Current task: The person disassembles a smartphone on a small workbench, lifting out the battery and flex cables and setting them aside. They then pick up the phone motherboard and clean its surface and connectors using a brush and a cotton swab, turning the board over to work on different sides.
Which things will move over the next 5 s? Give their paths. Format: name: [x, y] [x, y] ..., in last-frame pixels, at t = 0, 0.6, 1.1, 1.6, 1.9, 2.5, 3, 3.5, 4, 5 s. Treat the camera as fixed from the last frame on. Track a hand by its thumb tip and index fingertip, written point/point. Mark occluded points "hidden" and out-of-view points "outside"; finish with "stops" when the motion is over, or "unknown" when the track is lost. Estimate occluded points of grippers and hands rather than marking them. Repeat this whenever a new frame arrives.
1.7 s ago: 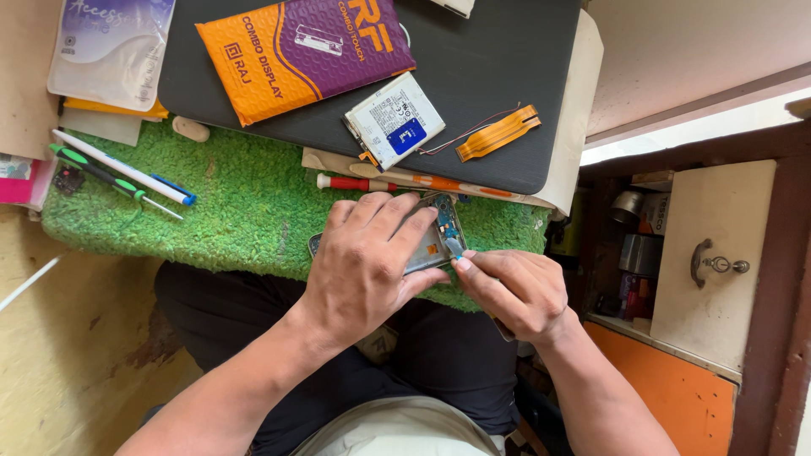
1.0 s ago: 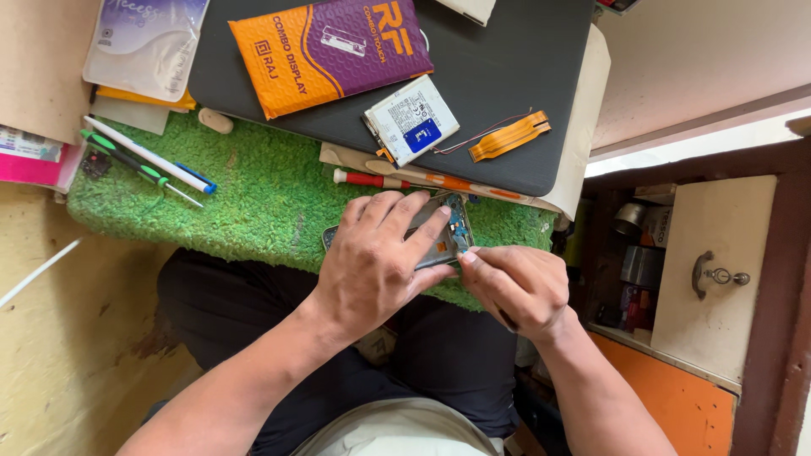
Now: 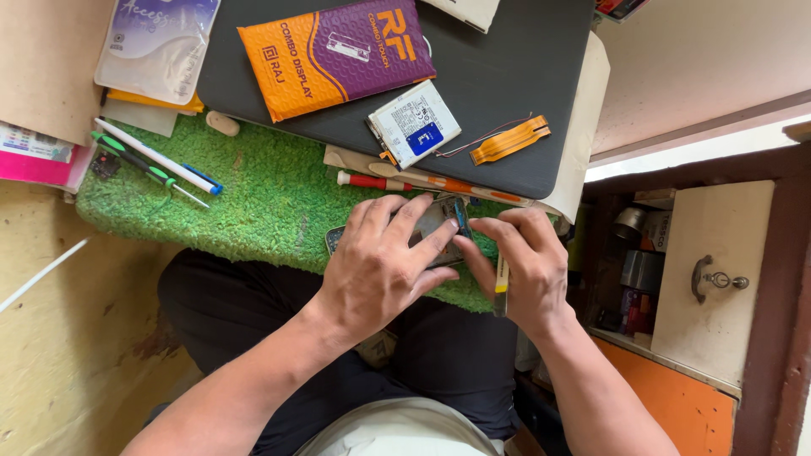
opened smartphone frame: [405, 237] [403, 244] [405, 249] [402, 253] [407, 251] [421, 245] stops
small blue charging board: [461, 219] [480, 199] [490, 162] stops
flat metal pry tool with yellow and blue label: [502, 276] [516, 278] [526, 242] [489, 267] [506, 260] [519, 275] [515, 281] [515, 286] [539, 274] [538, 239]
left hand: [447, 276]/[450, 221] [439, 289]/[439, 228] [411, 299]/[417, 228] [423, 300]/[419, 234] [425, 300]/[420, 228] [445, 297]/[442, 228] [446, 293]/[446, 231] [447, 295]/[446, 234] [445, 297]/[445, 232] [457, 305]/[458, 263]
right hand: [467, 238]/[479, 221] [487, 214]/[497, 207] [506, 186]/[510, 174] [462, 220]/[458, 213] [477, 231]/[480, 216] [488, 253]/[494, 234] [486, 259]/[494, 241] [486, 263]/[493, 247] [509, 248]/[529, 224] [519, 240]/[518, 227]

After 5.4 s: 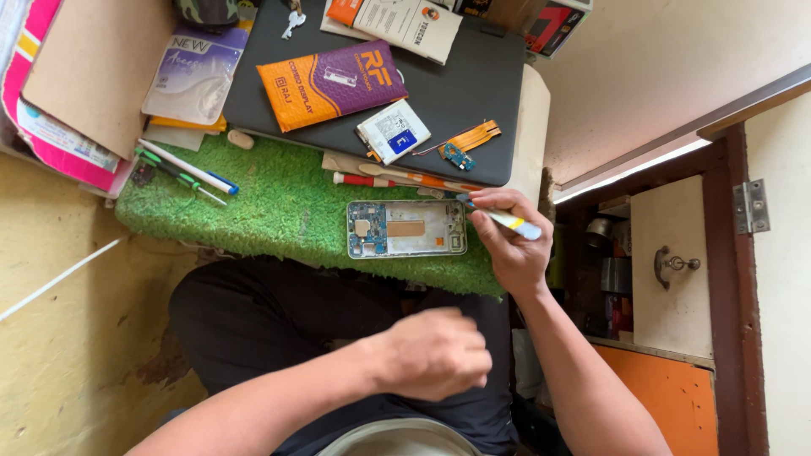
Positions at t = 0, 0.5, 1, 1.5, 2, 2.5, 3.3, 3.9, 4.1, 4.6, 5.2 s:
flat metal pry tool with yellow and blue label: [501, 217] [500, 216] [500, 216] [497, 219] [494, 219] [494, 219] [494, 220] [497, 216] [506, 205] [506, 201] [508, 199]
right hand: [476, 214]/[479, 204] [475, 210]/[477, 202] [473, 209]/[476, 201] [472, 216]/[472, 202] [468, 216]/[470, 205] [467, 214]/[469, 206] [466, 213]/[468, 205] [472, 211]/[477, 196] [481, 204]/[496, 181] [489, 201]/[509, 173] [493, 199]/[501, 187]

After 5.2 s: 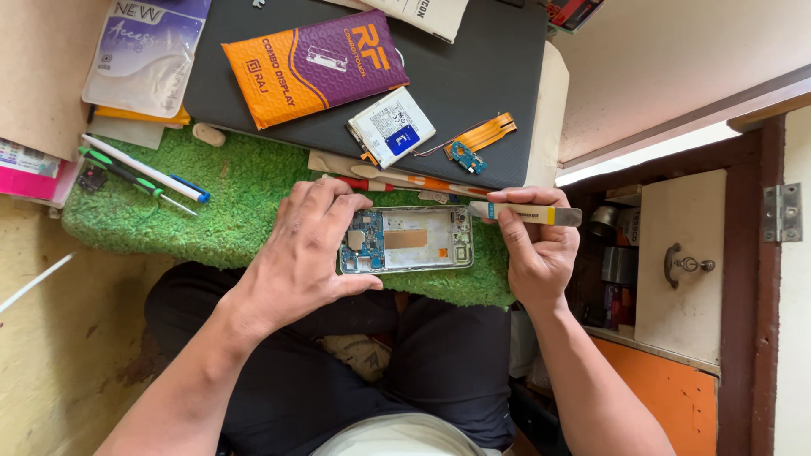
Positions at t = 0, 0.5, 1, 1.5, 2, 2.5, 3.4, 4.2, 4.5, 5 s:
opened smartphone frame: [405, 239] [406, 239] [408, 239] [422, 240] stops
flat metal pry tool with yellow and blue label: [525, 213] [523, 215] [519, 217] [457, 250] [449, 249] [448, 251] [457, 237] [453, 244] stops
right hand: [506, 211]/[517, 198] [505, 213]/[515, 200] [496, 216]/[506, 204] [437, 261]/[445, 239] [426, 257]/[439, 238] [426, 258]/[439, 239] [444, 243]/[453, 227] [438, 250]/[446, 232] [431, 250]/[441, 234] [429, 252]/[438, 236]

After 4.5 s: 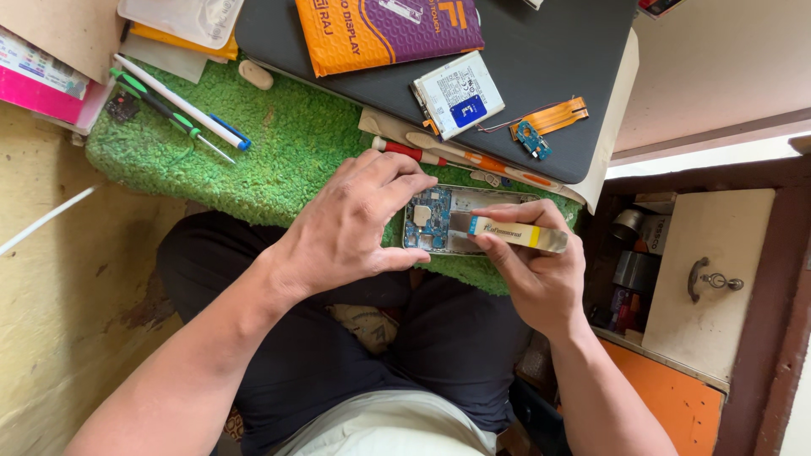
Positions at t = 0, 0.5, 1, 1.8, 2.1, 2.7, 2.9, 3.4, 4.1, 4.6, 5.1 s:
flat metal pry tool with yellow and blue label: [508, 232] [506, 233] [516, 234] [547, 234] [561, 247] [570, 258] [588, 233] [478, 224] stops
blue phone motherboard: [430, 219] [430, 219] [430, 219] [392, 165] [429, 209] [448, 249] [420, 221] [411, 182] [371, 159] [323, 112] [358, 130]
orange and white toothbrush: [484, 162] [484, 162] [484, 162] [484, 162] [484, 162] [484, 162] [484, 162] [484, 162] [484, 162] [484, 162] [443, 150]
left hand: [422, 260]/[430, 180] [420, 259]/[429, 177] [427, 256]/[429, 176] [342, 144]/[426, 164] [391, 177]/[449, 202] [457, 257]/[472, 257] [435, 237]/[435, 235] [420, 203]/[404, 220] [385, 180]/[388, 179] [349, 137]/[350, 131] [374, 151]/[376, 145]
right hand: [486, 235]/[498, 219] [483, 237]/[495, 221] [498, 240]/[510, 222] [531, 239]/[548, 221] [543, 244]/[546, 227] [539, 247]/[534, 234] [543, 231]/[566, 196] [488, 241]/[486, 189] outside [500, 106]/[504, 100] [451, 163]/[458, 154]

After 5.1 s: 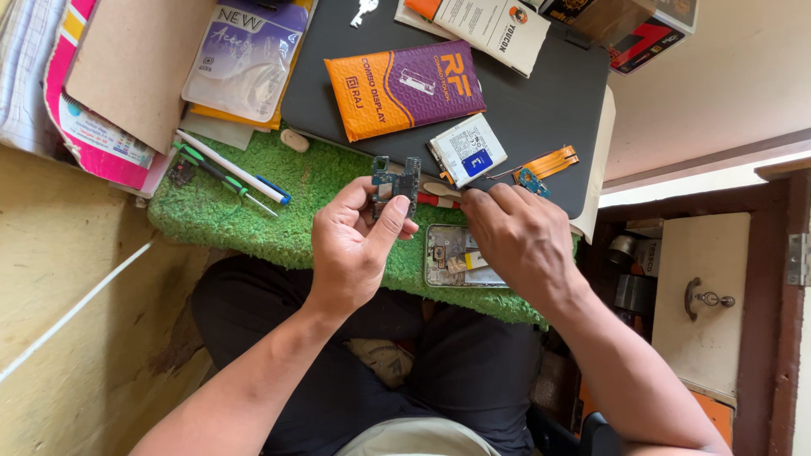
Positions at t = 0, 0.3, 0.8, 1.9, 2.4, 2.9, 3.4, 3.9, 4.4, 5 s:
blue phone motherboard: [395, 187] [410, 195] [437, 223] [465, 256] [464, 264] [466, 261] [485, 286] [494, 289] [479, 313] [483, 314]
orange and white toothbrush: [456, 195] [459, 199] [553, 255] [518, 299] [560, 250] [562, 282] [537, 288] [541, 294] [535, 306] [539, 307]
left hand: [405, 202]/[406, 197] [416, 220]/[420, 209] [422, 228]/[444, 232] [455, 262]/[467, 282] [452, 262]/[466, 278] [456, 262]/[470, 279] [484, 291]/[493, 293] [486, 291]/[492, 272] [483, 290]/[487, 280] [464, 266]/[468, 273]
right hand: [467, 208]/[474, 200] [468, 205]/[479, 206] [534, 252]/[544, 243] [509, 302]/[491, 284] [546, 251]/[544, 235] [540, 261]/[531, 253] [493, 293]/[500, 278] [511, 282]/[507, 287] [492, 309]/[497, 306] [499, 309]/[497, 301]

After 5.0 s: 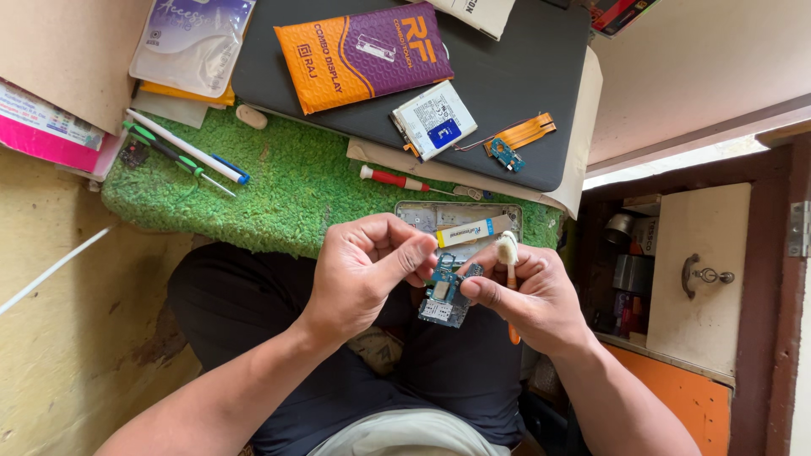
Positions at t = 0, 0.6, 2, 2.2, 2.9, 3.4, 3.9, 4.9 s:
blue phone motherboard: [447, 291] [440, 297] [463, 266] [461, 259] [461, 263] [465, 265] [465, 272] [468, 280]
orange and white toothbrush: [512, 284] [505, 283] [556, 260] [548, 254] [515, 255] [538, 240] [549, 290] [531, 304]
left hand: [423, 241]/[429, 249] [434, 259]/[437, 260] [450, 310]/[464, 218] [452, 305]/[464, 213] [455, 301]/[471, 216] [456, 306]/[470, 219] [454, 312]/[473, 226] [461, 326]/[483, 233]
right hand: [466, 286]/[466, 278] [457, 294]/[459, 286] [563, 238]/[516, 212] [532, 248]/[511, 209] [501, 248]/[498, 227] [515, 234]/[520, 210] [503, 266]/[500, 246] [489, 286]/[481, 261]

